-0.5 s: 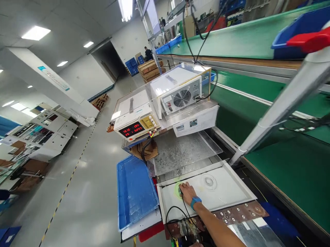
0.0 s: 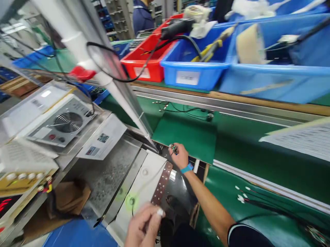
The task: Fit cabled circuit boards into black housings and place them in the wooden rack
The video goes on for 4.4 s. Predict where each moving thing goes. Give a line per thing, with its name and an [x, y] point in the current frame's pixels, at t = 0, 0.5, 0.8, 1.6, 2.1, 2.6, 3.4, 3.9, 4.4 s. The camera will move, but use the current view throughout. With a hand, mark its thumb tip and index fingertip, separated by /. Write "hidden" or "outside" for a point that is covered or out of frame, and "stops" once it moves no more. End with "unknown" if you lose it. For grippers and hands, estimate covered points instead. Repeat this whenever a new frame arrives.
metal stator with circuit board and cable: [175, 149] [212, 129] [209, 122] [209, 122] [209, 122] [209, 122] hidden hidden hidden
metal stator with circuit board and cable: hidden outside outside outside [226, 182] [135, 180] [128, 206] [126, 205] [123, 210]
left hand: [159, 208]/[163, 215] [173, 158]/[175, 154] [164, 204]/[165, 203] [174, 205]/[173, 200] [270, 246]/[262, 209] [200, 242]/[218, 240] [154, 245]/[168, 239] outside outside
right hand: [170, 148]/[172, 144] [207, 135]/[209, 134] [221, 213]/[225, 211] outside [257, 194]/[222, 168] [137, 187]/[140, 175] [130, 211]/[129, 203] [126, 212]/[126, 204] [106, 238]/outside

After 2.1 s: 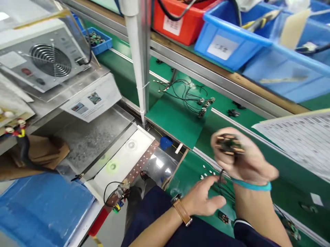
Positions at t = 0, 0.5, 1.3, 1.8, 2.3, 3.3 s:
metal stator with circuit board and cable: [229, 145] [136, 138] [111, 168] [109, 168] [107, 170] [107, 170]
left hand: [226, 197]/[227, 178] [179, 192]/[189, 194] [135, 195]/[146, 193] [90, 223]/[98, 219] [121, 197]/[120, 202] [127, 190]/[130, 192]
right hand: [256, 151]/[227, 136] [136, 145]/[139, 137] [111, 172]/[111, 167] [108, 173]/[108, 167] [88, 187]/[96, 198] [136, 204]/[144, 207]

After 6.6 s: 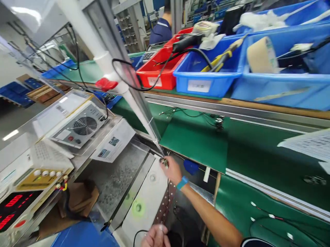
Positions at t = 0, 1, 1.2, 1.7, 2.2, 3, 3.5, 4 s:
metal stator with circuit board and cable: [164, 163] [219, 132] [219, 132] hidden hidden hidden hidden hidden
metal stator with circuit board and cable: [315, 180] [266, 173] [222, 203] [132, 215] stops
right hand: [162, 164]/[163, 160] [252, 162]/[256, 169] [222, 207]/[217, 203] [131, 213]/[133, 206] [131, 217]/[133, 209] [133, 238]/[146, 245] outside outside

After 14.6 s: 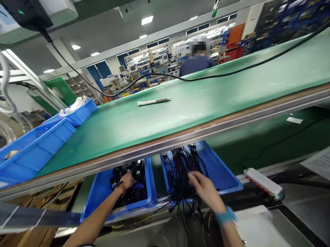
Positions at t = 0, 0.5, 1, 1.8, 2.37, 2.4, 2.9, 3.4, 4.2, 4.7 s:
round black plastic housing: hidden [129, 164] [132, 168] outside outside outside outside outside outside outside
cabled green circuit board with metal stator: hidden [165, 151] [172, 154] outside outside outside outside outside outside outside
left hand: [137, 178]/[133, 174] [133, 166]/[131, 162] [138, 168]/[136, 163] outside outside outside outside outside outside outside
right hand: [190, 178]/[188, 179] [163, 152]/[165, 150] [169, 154]/[175, 154] outside outside outside outside outside outside outside

